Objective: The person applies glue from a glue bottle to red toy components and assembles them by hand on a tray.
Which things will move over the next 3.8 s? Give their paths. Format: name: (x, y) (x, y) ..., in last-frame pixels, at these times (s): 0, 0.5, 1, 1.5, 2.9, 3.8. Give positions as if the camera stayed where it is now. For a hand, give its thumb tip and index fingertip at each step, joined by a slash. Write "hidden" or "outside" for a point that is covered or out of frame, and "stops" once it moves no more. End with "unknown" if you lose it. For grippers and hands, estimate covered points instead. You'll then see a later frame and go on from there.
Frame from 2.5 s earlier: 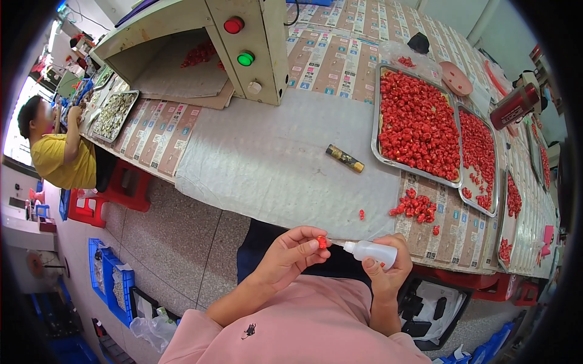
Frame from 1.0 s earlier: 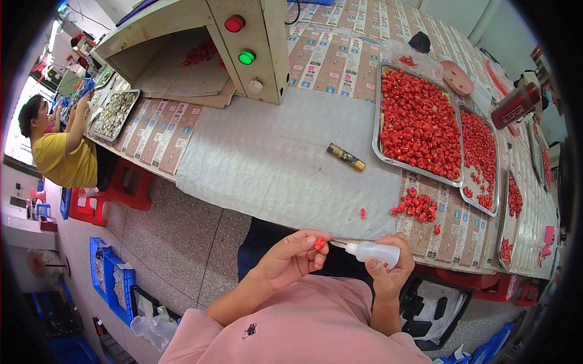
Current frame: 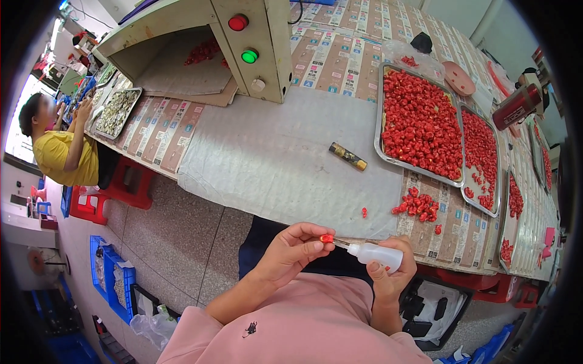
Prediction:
small white glue bottle: (379, 256) (377, 256) (377, 255) (377, 255) (379, 252) (372, 233)
right hand: (368, 264)/(384, 246) (366, 264)/(382, 245) (366, 262)/(381, 245) (366, 262)/(382, 244) (370, 258)/(383, 242) (361, 236)/(374, 225)

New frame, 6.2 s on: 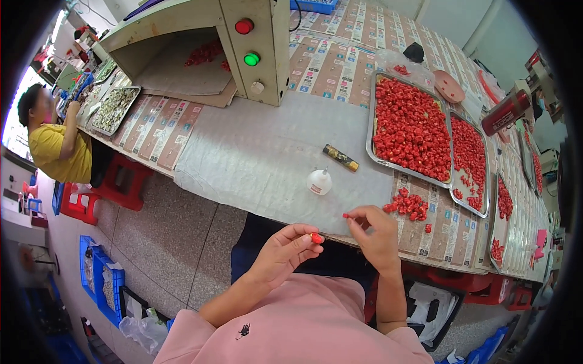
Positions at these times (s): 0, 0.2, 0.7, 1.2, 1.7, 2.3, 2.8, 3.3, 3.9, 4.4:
round red toy component: (317, 238) (318, 240) (321, 245) (321, 250) (323, 251) (326, 251) (327, 256) stops
tiny red toy component: (346, 216) (328, 240) (324, 244) (325, 249) (327, 250) (330, 251) (331, 256) hidden hidden hidden
left hand: (307, 237)/(314, 231) (309, 239)/(316, 232) (314, 245)/(321, 237) (318, 251)/(323, 242) (319, 253)/(324, 244) (323, 252)/(327, 246) (324, 258)/(326, 252) (323, 261)/(327, 253) unknown
right hand: (353, 222)/(353, 216) (336, 247)/(339, 239) (331, 250)/(332, 244) (334, 255)/(332, 250) (335, 258)/(334, 253) (336, 255)/(337, 248) (336, 259)/(338, 254) (336, 264)/(340, 260) stops

